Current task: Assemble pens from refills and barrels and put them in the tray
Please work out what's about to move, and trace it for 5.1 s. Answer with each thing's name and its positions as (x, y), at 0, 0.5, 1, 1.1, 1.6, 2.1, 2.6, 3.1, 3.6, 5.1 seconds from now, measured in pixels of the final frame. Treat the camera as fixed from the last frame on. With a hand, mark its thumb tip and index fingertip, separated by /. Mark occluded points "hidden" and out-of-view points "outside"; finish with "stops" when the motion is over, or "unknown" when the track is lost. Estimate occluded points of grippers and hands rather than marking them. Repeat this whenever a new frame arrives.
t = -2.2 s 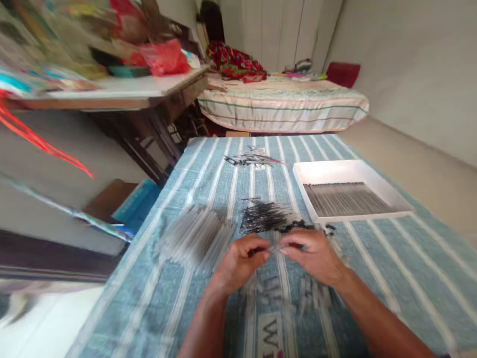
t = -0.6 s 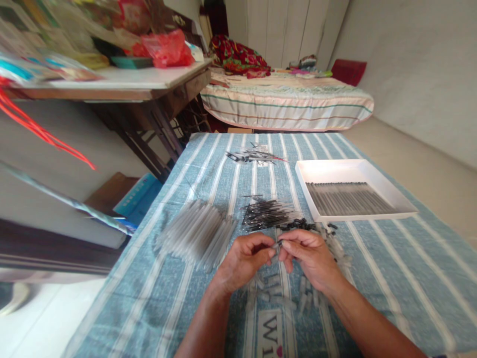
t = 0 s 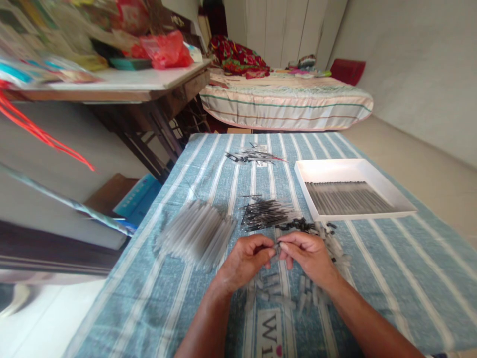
translucent grey pen barrel: (268, 249) (246, 233) hidden hidden hidden (264, 238) (264, 239) (266, 240) (267, 240) (275, 260)
black pen refill: hidden hidden hidden hidden hidden (278, 228) (310, 212) (282, 227) hidden hidden
small black pen tip: (279, 244) (290, 243) hidden hidden hidden hidden hidden hidden (288, 247) (290, 257)
left hand: (276, 253)/(279, 255) (253, 233)/(253, 233) (237, 234)/(237, 228) (237, 233)/(237, 228) (236, 229)/(239, 223) (267, 244)/(267, 243) (272, 242)/(272, 244) (275, 245)/(276, 244) (275, 247)/(275, 238) (284, 264)/(290, 273)
right hand: (282, 246)/(278, 245) (289, 245)/(288, 251) (292, 257)/(291, 257) (291, 258)/(291, 258) (289, 256)/(289, 256) (287, 219)/(285, 222) (310, 210)/(308, 214) (282, 239)/(280, 234) (288, 252)/(285, 259) (291, 264)/(289, 260)

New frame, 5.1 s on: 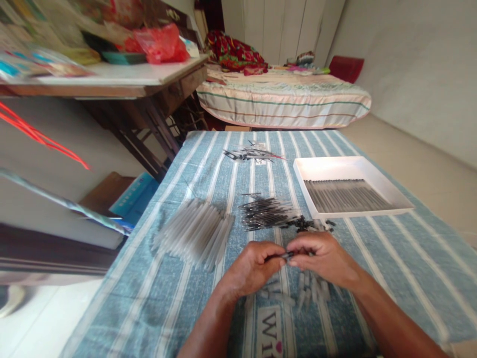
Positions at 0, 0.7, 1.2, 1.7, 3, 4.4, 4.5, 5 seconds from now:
translucent grey pen barrel: (274, 258) (276, 257) (274, 256) (275, 256) (243, 221) (250, 235) (251, 233) (255, 232)
translucent pen cap: hidden hidden hidden hidden (279, 256) (272, 251) (273, 250) (268, 246)
left hand: (283, 262)/(289, 271) (283, 261)/(287, 271) (283, 260)/(286, 268) (282, 260)/(286, 266) (254, 224)/(250, 226) (249, 223)/(244, 227) (250, 223)/(245, 227) (258, 226)/(258, 232)
right hand: (290, 262)/(288, 258) (290, 259)/(292, 261) (286, 255)/(294, 265) (288, 250)/(297, 266) (280, 262)/(283, 268) (274, 255)/(277, 261) (274, 254)/(277, 261) (270, 247)/(272, 253)

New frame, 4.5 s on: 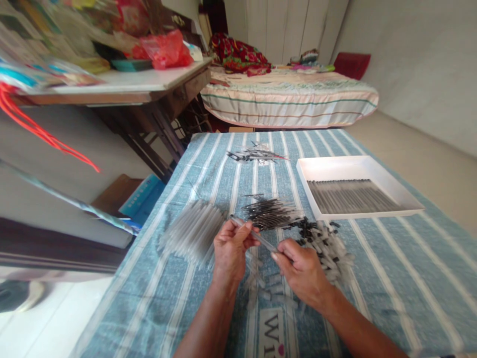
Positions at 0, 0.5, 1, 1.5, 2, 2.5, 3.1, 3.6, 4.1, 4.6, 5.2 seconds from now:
translucent grey pen barrel: (253, 235) (257, 234) (316, 191) (315, 195) (314, 195) (314, 196) (313, 195) (313, 194) hidden hidden hidden
left hand: (252, 225)/(247, 229) (260, 228)/(260, 234) (268, 234)/(266, 239) (269, 234)/(266, 239) (271, 237)/(268, 242) (272, 238)/(270, 245) (272, 241)/(271, 248) (273, 240)/(271, 247) (256, 231)/(255, 234) (245, 256)/(252, 256) (242, 246)/(246, 247)
right hand: (276, 256)/(279, 263) (272, 249)/(274, 255) (319, 198)/(321, 200) (319, 200)/(322, 205) (318, 201)/(323, 206) (317, 199)/(324, 207) (316, 198)/(323, 207) (317, 196)/(324, 207) (335, 215)/(347, 231) (309, 256)/(324, 272) (287, 243)/(287, 246)

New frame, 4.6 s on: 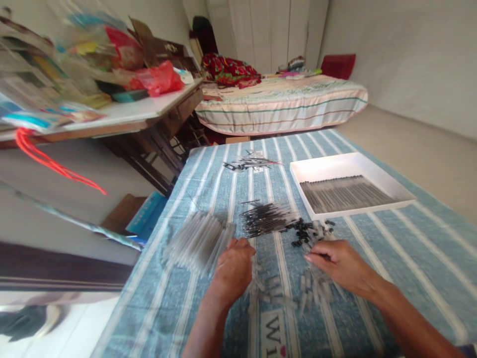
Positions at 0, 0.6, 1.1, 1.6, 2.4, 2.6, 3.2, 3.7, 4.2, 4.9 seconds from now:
translucent grey pen barrel: hidden hidden hidden hidden (246, 240) (249, 239) (267, 234) (266, 233) (271, 238) (273, 242)
black pen refill: hidden hidden hidden hidden (284, 219) (286, 219) (280, 229) hidden hidden hidden
small black pen tip: hidden hidden hidden hidden hidden hidden hidden (289, 232) (279, 230) (278, 235)
left hand: (247, 261)/(255, 261) (243, 251)/(247, 252) (230, 245)/(231, 250) (227, 242)/(226, 243) (247, 241)/(247, 249) (250, 241)/(251, 246) (272, 240)/(274, 237) (269, 240)/(271, 225) (275, 245)/(277, 232) (276, 249)/(279, 243)
right hand: (308, 256)/(324, 271) (287, 245)/(288, 248) (279, 235)/(275, 235) (277, 234)/(273, 237) (296, 222)/(289, 226) (301, 223)/(292, 226) (294, 227)/(284, 223) (292, 242)/(294, 245) (284, 230)/(283, 229) (280, 236)/(280, 239)

